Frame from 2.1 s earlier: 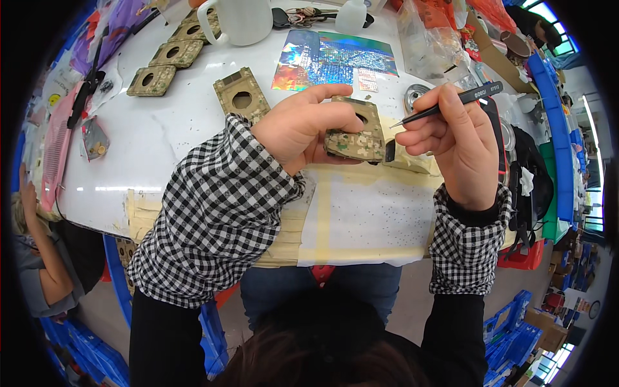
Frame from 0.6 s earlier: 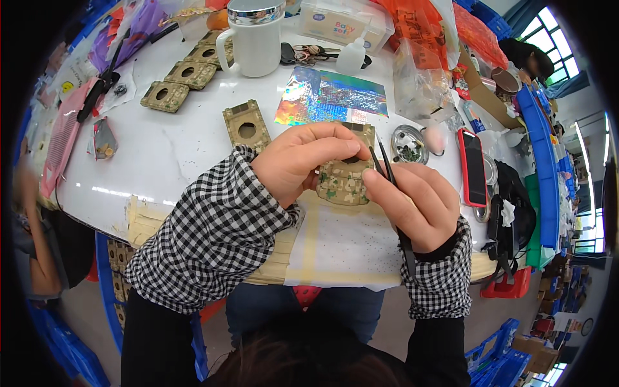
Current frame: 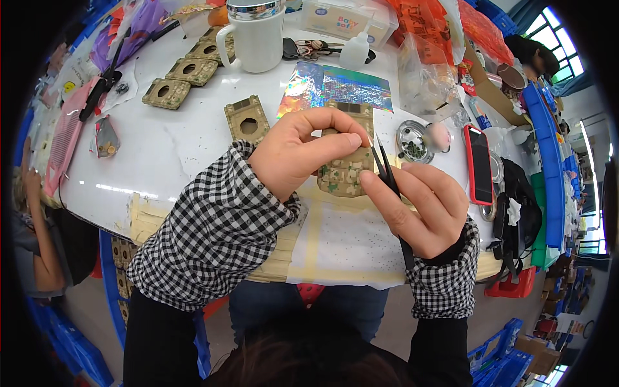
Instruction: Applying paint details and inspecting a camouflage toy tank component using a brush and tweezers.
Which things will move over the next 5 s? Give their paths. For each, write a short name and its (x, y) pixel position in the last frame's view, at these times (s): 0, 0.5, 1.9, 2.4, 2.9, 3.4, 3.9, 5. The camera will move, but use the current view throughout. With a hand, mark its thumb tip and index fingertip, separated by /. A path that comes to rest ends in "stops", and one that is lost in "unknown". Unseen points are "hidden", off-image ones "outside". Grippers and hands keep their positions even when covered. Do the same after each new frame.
camouflage toy tank hull: (345, 155) (346, 160) (350, 168) (350, 169) (350, 166) (342, 143) (338, 135) (347, 160)
black tweezers: (397, 201) (443, 183) (438, 174) (437, 175) (443, 176) (426, 190) (419, 192) (440, 179)
left hand: (357, 139)/(365, 141) (353, 147)/(361, 149) (360, 159)/(364, 158) (361, 160)/(365, 159) (362, 155)/(366, 154) (360, 160)/(357, 146) (355, 157)/(357, 143) (354, 120)/(366, 147)
right hand: (391, 194)/(374, 172) (403, 189)/(415, 165) (401, 186)/(406, 143) (399, 186)/(408, 143) (404, 171)/(413, 140) (395, 170)/(399, 151) (386, 173)/(391, 154) (412, 168)/(403, 145)

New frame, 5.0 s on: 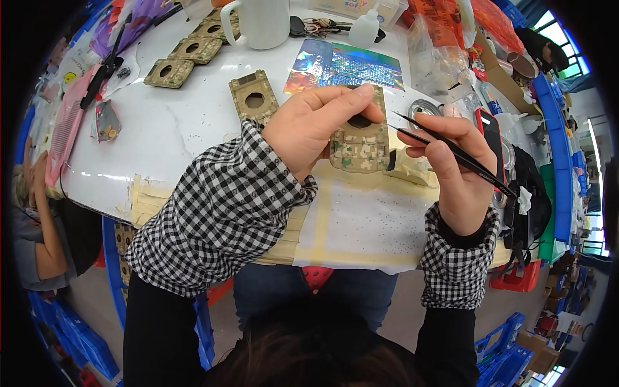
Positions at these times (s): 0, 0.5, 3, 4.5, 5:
camouflage toy tank hull: (360, 134) (364, 140) (370, 96) (366, 151) (359, 149)
black tweezers: (458, 155) (450, 154) (459, 135) (503, 136) (473, 158)
left hand: (368, 91)/(379, 120) (378, 103)/(382, 125) (383, 145)/(377, 121) (378, 154)/(380, 153) (367, 116)/(379, 126)
right hand: (431, 141)/(419, 119) (413, 147)/(412, 118) (466, 118)/(419, 135) (517, 131)/(472, 113) (450, 147)/(419, 142)

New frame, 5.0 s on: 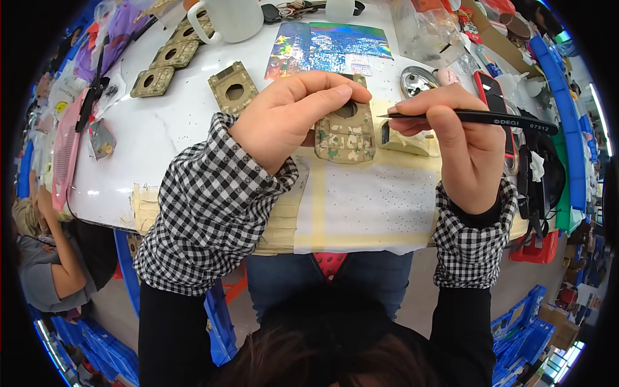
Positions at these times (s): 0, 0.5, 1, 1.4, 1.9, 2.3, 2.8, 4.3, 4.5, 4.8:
black tweezers: (469, 117) (459, 136) (458, 134) (456, 134) (454, 139) (454, 141) (454, 144) (446, 146) stops
left hand: (347, 88)/(365, 98) (350, 114)/(365, 103) (352, 116)/(368, 104) (356, 122)/(368, 105) (358, 126)/(368, 104) (356, 131)/(367, 104) (356, 127)/(369, 100) (349, 129)/(365, 96) stops
right hand: (439, 107)/(406, 107) (398, 139)/(392, 129) (405, 137)/(392, 128) (399, 138)/(390, 132) (393, 143)/(389, 132) (393, 144)/(388, 129) (391, 142)/(388, 129) (382, 143)/(383, 129) unknown

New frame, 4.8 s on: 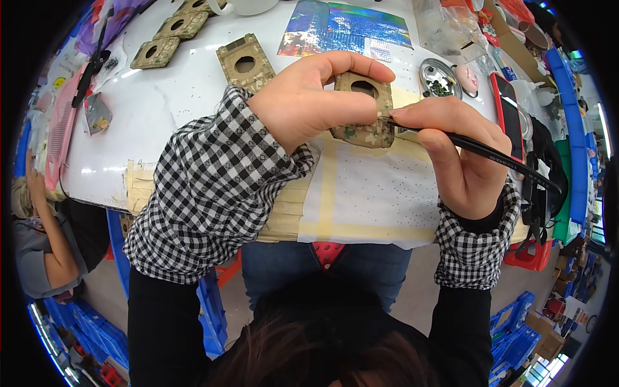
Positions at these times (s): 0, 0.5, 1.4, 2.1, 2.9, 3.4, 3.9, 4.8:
black tweezers: (474, 145) (477, 140) (478, 139) (476, 140) (477, 142) (477, 141) (481, 139) (579, 200)
left hand: (370, 112)/(388, 80) (370, 112)/(388, 80) (369, 106)/(388, 80) (365, 107)/(388, 82) (373, 110)/(388, 80) (372, 110)/(387, 81) (371, 111)/(387, 83) (353, 70)/(377, 70)
right hand: (406, 134)/(408, 116) (416, 128)/(412, 114) (417, 127)/(414, 114) (413, 128)/(411, 112) (413, 131)/(412, 112) (420, 127)/(411, 113) (431, 125)/(410, 113) (589, 214)/(561, 160)

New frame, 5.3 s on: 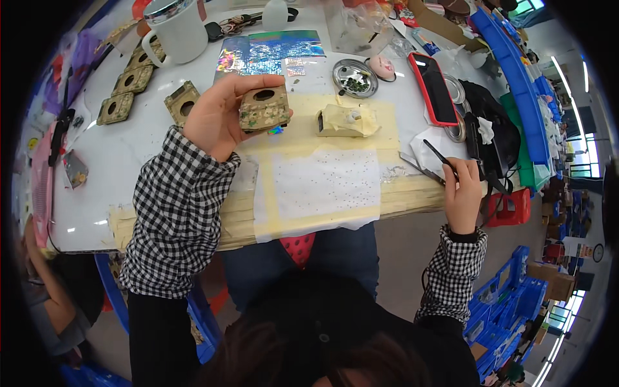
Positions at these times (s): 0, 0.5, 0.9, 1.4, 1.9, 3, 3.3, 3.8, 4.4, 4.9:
camouflage toy tank hull: (264, 107) (267, 103) (268, 100) (272, 93) (275, 93) (269, 100) (268, 100) (269, 102) (260, 102) (258, 102)
black tweezers: (446, 163) (433, 151) stops
left hand: (246, 77)/(280, 81) (248, 69)/(282, 81) (249, 70)/(281, 78) (247, 65)/(278, 72) (256, 68)/(284, 77) (247, 64)/(281, 74) (246, 63)/(283, 74) (247, 65)/(284, 77) (239, 71)/(277, 75) (256, 82)/(279, 76)
right hand: (448, 170)/(449, 163) (389, 285)/(386, 283) (389, 302)/(389, 296) (384, 292)/(385, 285) (383, 283)/(384, 276) (385, 281)/(386, 274) (386, 283)/(387, 275) (387, 287)/(388, 279) (378, 321)/(375, 318) (449, 198)/(447, 197)

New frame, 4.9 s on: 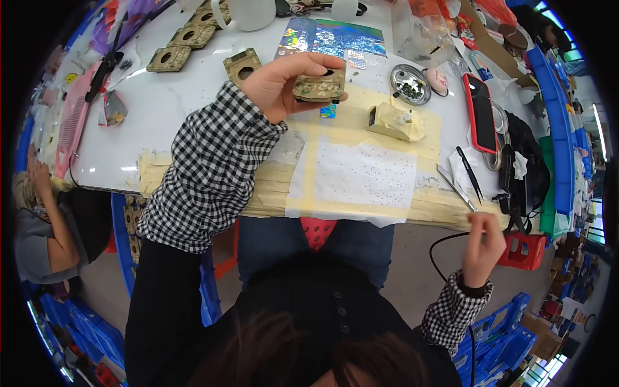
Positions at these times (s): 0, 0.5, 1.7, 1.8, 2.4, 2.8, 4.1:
camouflage toy tank hull: (319, 84) (324, 88) (329, 93) (329, 94) (328, 97) (330, 101) (337, 114)
black tweezers: (470, 173) (472, 173) (515, 204) (511, 196) (442, 153) (433, 149) (422, 134)
small wooden applicator stick: (409, 121) (409, 121) (409, 121) (409, 121) (409, 121) (408, 120) (387, 98)
left hand: (322, 64)/(343, 64) (332, 78)/(343, 68) (334, 85)/(349, 73) (335, 86)/(349, 74) (326, 75)/(350, 78) (329, 86)/(352, 82) (342, 105)/(369, 95)
right hand: (473, 221)/(472, 220) (478, 180)/(480, 175) (541, 198)/(501, 172) (527, 174)/(495, 164) (422, 128)/(428, 116) (414, 124)/(423, 116) (388, 102)/(387, 97)

